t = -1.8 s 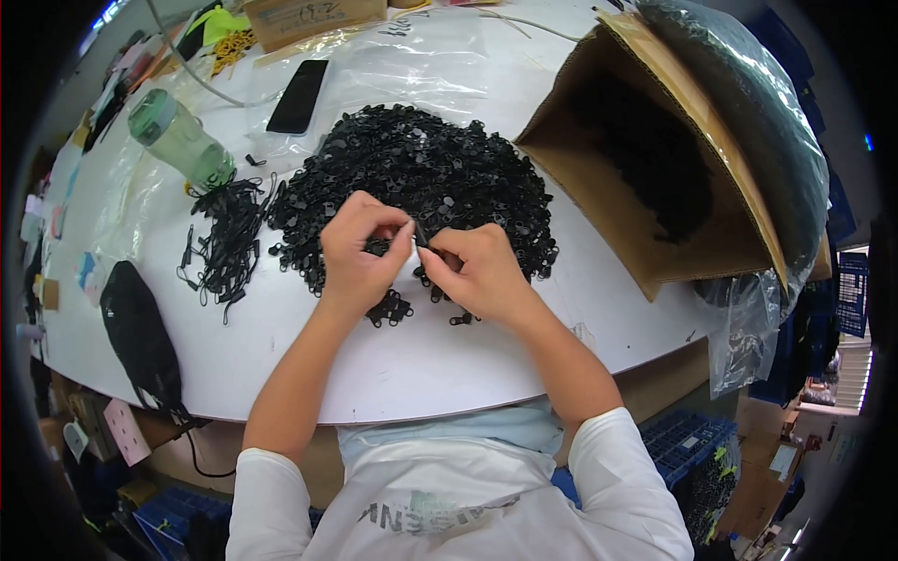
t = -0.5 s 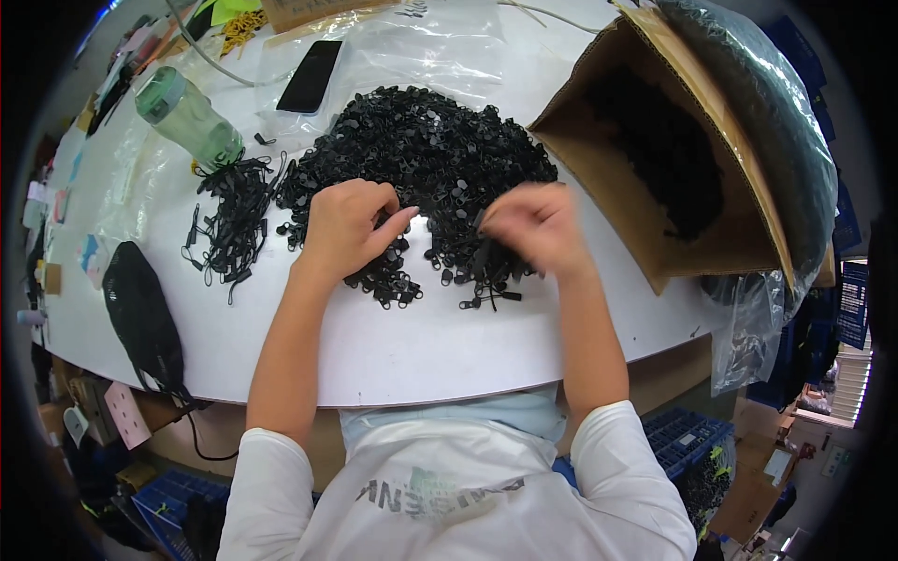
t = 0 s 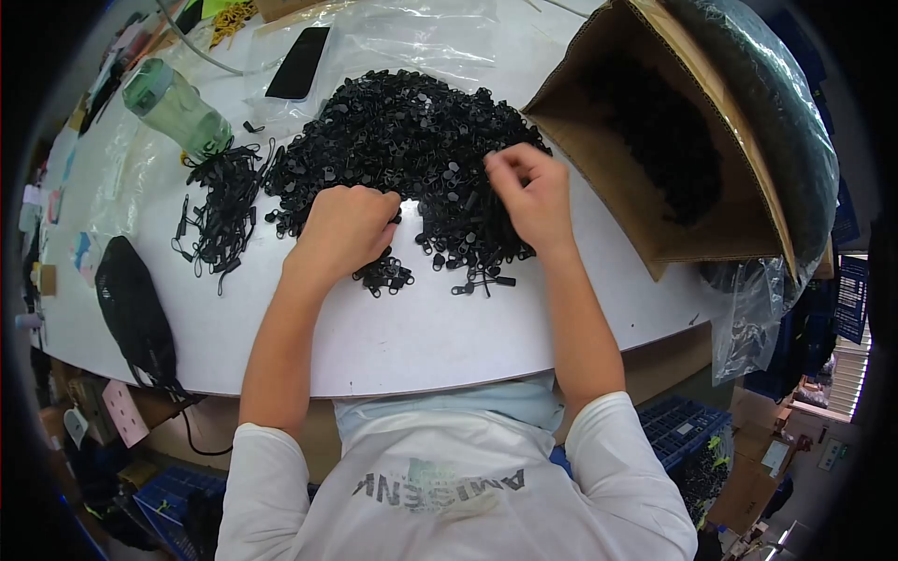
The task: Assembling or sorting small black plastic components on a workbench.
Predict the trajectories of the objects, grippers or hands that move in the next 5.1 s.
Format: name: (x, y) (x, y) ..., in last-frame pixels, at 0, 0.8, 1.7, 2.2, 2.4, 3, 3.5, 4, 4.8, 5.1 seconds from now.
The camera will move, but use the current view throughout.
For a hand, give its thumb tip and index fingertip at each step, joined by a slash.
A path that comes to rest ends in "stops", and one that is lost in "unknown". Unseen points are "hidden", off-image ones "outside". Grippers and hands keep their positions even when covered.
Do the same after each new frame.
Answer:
bunch of black zipper pull cords: (497, 213) (478, 225) (510, 218) (513, 199) (515, 194) (492, 190) (449, 226) (437, 237) (444, 223) (451, 231)
black zipper slider: hidden (403, 196) (400, 190) (402, 193) (401, 192) (408, 193) (422, 200) (427, 207) (431, 204) (431, 222)
left hand: (387, 229)/(379, 217) (401, 195)/(397, 191) (399, 187)/(397, 188) (403, 191)/(400, 193) (402, 190)/(399, 192) (406, 192)/(402, 193) (417, 197)/(413, 202) (424, 205)/(415, 213) (427, 207)/(429, 217) (428, 219)/(426, 231)
right hand: (508, 147)/(503, 160) (473, 225)/(484, 211) (505, 154)/(508, 195) (507, 151)/(490, 175) (507, 174)/(493, 175) (465, 189)/(461, 180) (441, 205)/(446, 205) (433, 219)/(447, 218) (429, 216)/(443, 210) (433, 232)/(439, 218)

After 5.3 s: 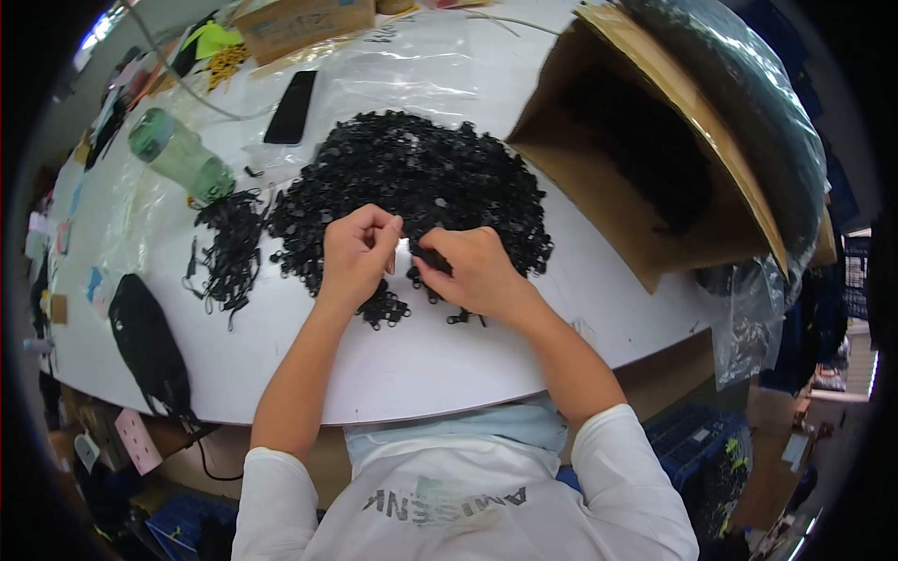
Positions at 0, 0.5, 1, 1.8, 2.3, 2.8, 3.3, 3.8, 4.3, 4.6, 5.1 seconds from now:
bunch of black zipper pull cords: (435, 259) (449, 257) (442, 260) (441, 257) (439, 257) (453, 263) (450, 269) (486, 254) (519, 230) (503, 231) (472, 238)
black zipper slider: (400, 229) (423, 234) (436, 245) (417, 245) (431, 245) (443, 263) (430, 260) (469, 232) hidden hidden hidden
left hand: (400, 223)/(399, 235) (414, 230)/(422, 227) (423, 254)/(430, 236) (410, 249)/(410, 240) (420, 249)/(425, 237) (442, 269)/(439, 261) (423, 260)/(417, 259) (399, 254)/(372, 241) (388, 244)/(377, 241) (391, 241)/(386, 235) (399, 239)/(396, 231)
right hand: (419, 262)/(424, 249) (425, 252)/(430, 241) (439, 256)/(450, 251) (423, 256)/(430, 251) (429, 256)/(442, 252) (435, 271)/(448, 261) (429, 269)/(443, 265) (475, 215)/(483, 230) (527, 189)/(504, 196) (506, 175)/(488, 207) (448, 221)/(463, 242)

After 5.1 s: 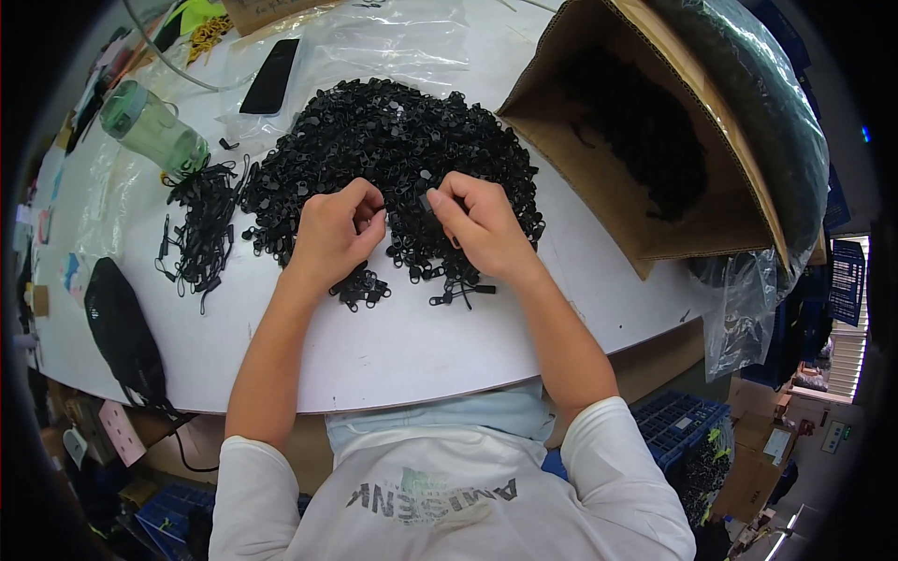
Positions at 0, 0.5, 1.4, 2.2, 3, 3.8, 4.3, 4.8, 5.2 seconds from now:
bunch of black zipper pull cords: (457, 213) hidden hidden hidden hidden hidden hidden (427, 236) (426, 244)
black zipper slider: (383, 209) (398, 199) (392, 203) (395, 200) (403, 216) (401, 219) (399, 224) (412, 204) (397, 204)
left hand: (379, 213)/(375, 205) (393, 196)/(389, 196) (390, 196)/(385, 199) (393, 201)/(386, 204) (400, 213)/(391, 224) (398, 218)/(390, 231) (399, 214)/(391, 238) (402, 204)/(411, 202) (400, 209)/(400, 208)
right hand: (432, 194)/(448, 218) (394, 218)/(407, 223) (397, 240)/(410, 238) (416, 219)/(421, 219) (405, 229)/(418, 235) (403, 233)/(413, 235) (401, 237)/(410, 226) (407, 239)/(418, 232) (405, 245)/(413, 236)

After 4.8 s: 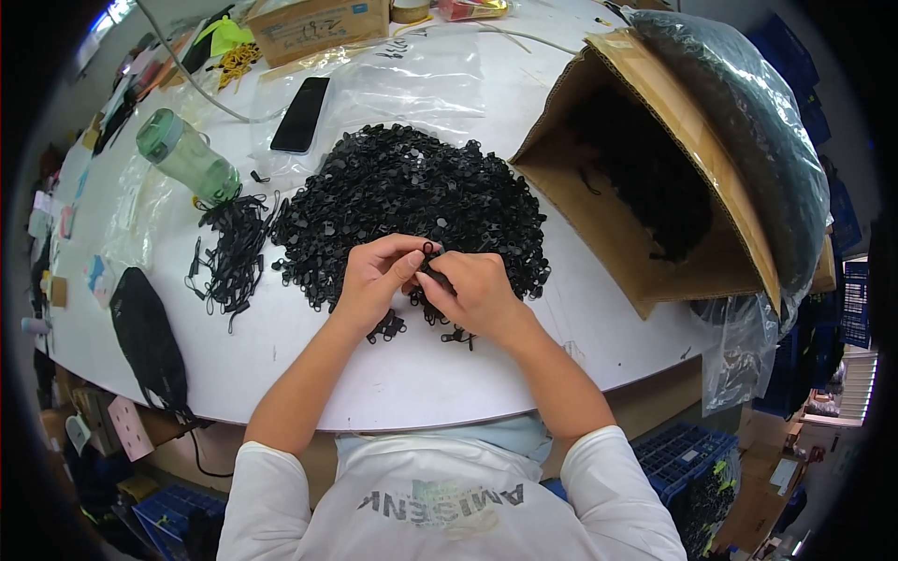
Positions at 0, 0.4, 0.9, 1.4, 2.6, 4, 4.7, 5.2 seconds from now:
bunch of black zipper pull cords: (441, 279) (439, 287) (431, 272) (433, 276) (437, 295) (454, 272) (494, 252) (481, 259)
black zipper slider: (428, 250) (415, 250) (423, 260) (420, 258) (394, 263) hidden hidden hidden
left hand: (419, 250)/(428, 247) (417, 255)/(417, 253) (411, 268)/(415, 256) (409, 259)/(415, 248) (395, 254)/(375, 263) (405, 288)/(392, 275) (410, 258)/(409, 254) (410, 258)/(407, 251)
right hand: (423, 281)/(433, 275) (421, 287)/(428, 280) (428, 274)/(435, 265) (430, 276)/(445, 275) (415, 298)/(434, 294) (455, 267)/(467, 260) (473, 252)/(474, 250) (450, 247)/(444, 240)

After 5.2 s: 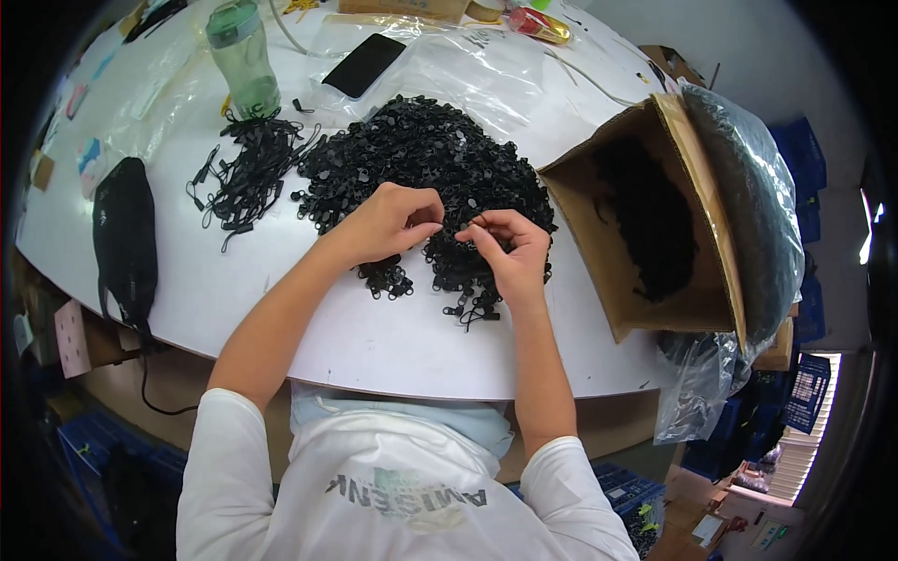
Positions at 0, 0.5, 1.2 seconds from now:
bunch of black zipper pull cords: (502, 245) (474, 248) (474, 247)
black zipper slider: (441, 223) (428, 208) (435, 210)
left hand: (434, 227)/(433, 219) (426, 207)/(424, 204) (435, 212)/(423, 216)
right hand: (478, 226)/(472, 219) (452, 239)/(454, 240) (453, 235)/(457, 230)

